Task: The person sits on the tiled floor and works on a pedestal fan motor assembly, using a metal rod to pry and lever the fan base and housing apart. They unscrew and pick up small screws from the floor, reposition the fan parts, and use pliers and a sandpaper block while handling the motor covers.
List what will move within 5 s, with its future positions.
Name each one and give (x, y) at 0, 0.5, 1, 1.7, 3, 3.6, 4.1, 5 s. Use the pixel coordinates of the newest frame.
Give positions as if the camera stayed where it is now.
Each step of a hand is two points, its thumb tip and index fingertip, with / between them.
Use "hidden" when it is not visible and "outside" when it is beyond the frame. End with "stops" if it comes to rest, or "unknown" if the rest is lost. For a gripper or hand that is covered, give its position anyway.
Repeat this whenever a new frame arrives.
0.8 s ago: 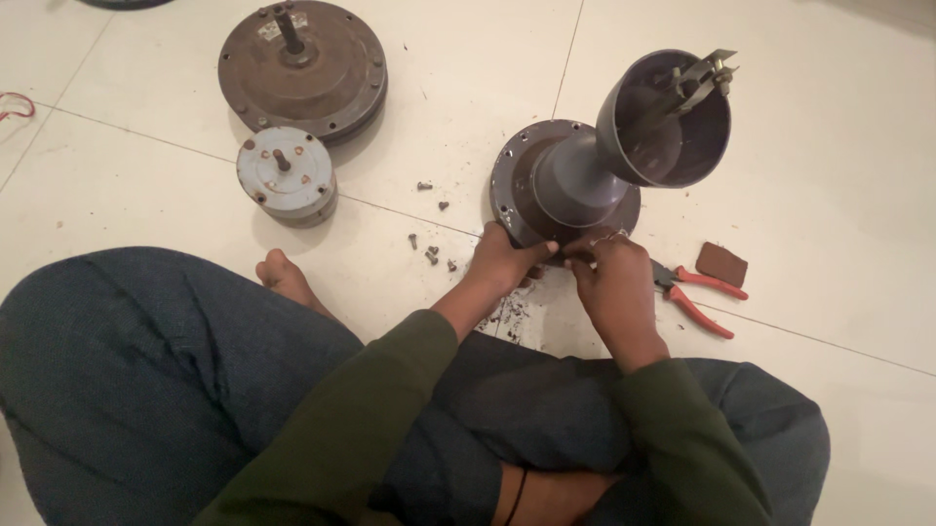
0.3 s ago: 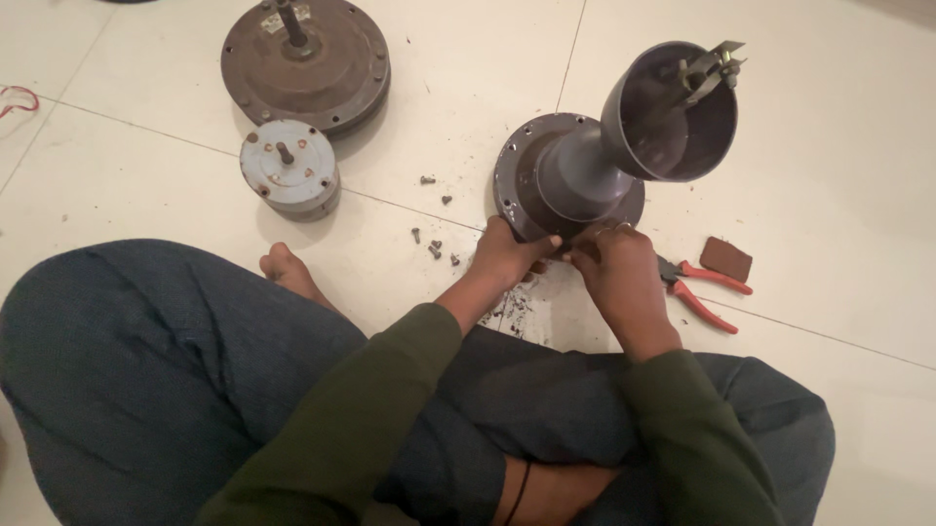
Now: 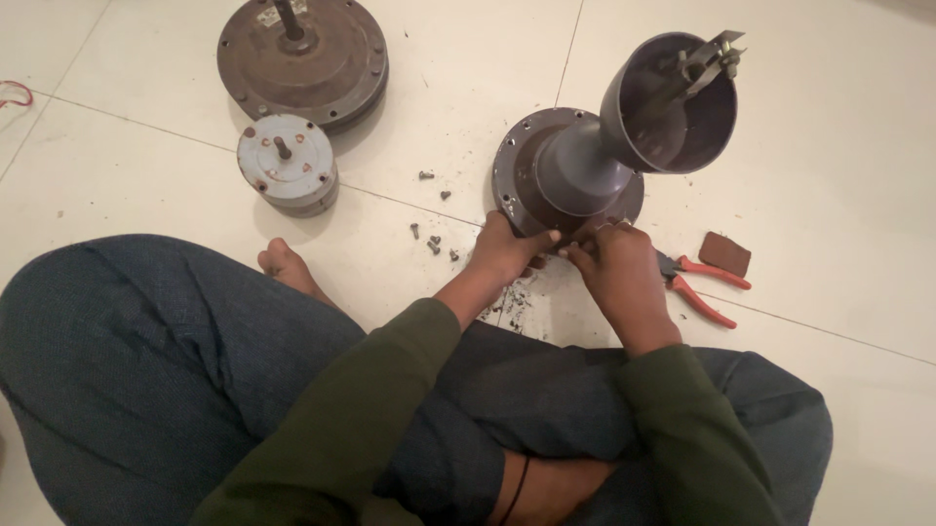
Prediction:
left hand: (557, 234)/(530, 227) (560, 235)/(541, 234) (559, 235)/(540, 233) (559, 236)/(540, 234) (556, 231)/(531, 224) (563, 233)/(551, 234) (466, 195)/(455, 178) (511, 231)/(503, 241)
right hand: (569, 254)/(577, 239) (577, 247)/(571, 234) (574, 249)/(584, 234) (577, 250)/(574, 227) (575, 242)/(592, 225) (588, 246)/(603, 218) (560, 240)/(586, 228) (552, 244)/(549, 231)

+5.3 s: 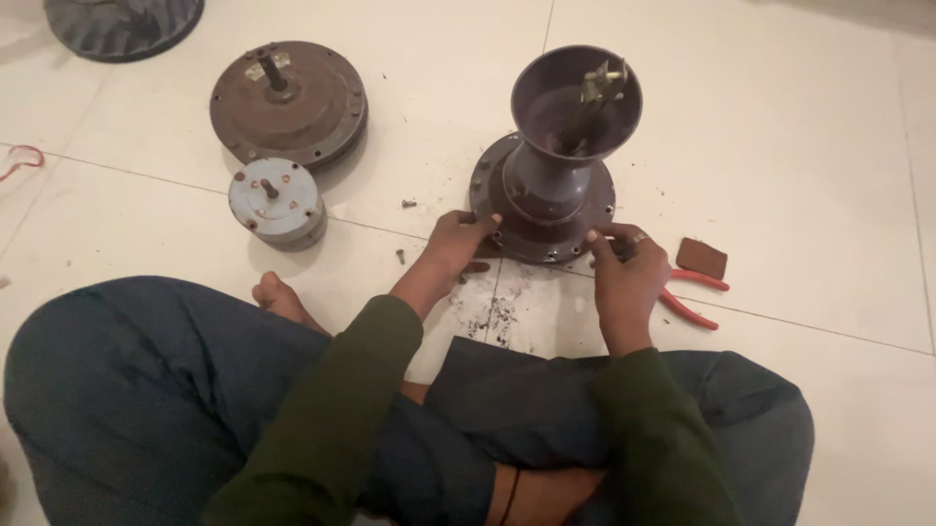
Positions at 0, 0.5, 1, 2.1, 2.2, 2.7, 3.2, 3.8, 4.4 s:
left hand: (494, 216)/(484, 224) (512, 242)/(503, 246) (500, 229)/(491, 228) (533, 249)/(527, 251) (535, 249)/(530, 252) (537, 248)/(529, 248) (540, 250)/(534, 251) (540, 249)/(529, 248) (572, 306)/(560, 293)
right hand: (590, 236)/(598, 231) (671, 244)/(670, 230) (575, 283)/(586, 271) (554, 257)/(545, 248) (558, 260)/(546, 248) (554, 254)/(551, 247) (545, 251)/(558, 250) (573, 251)/(560, 233) (563, 257)/(559, 246)

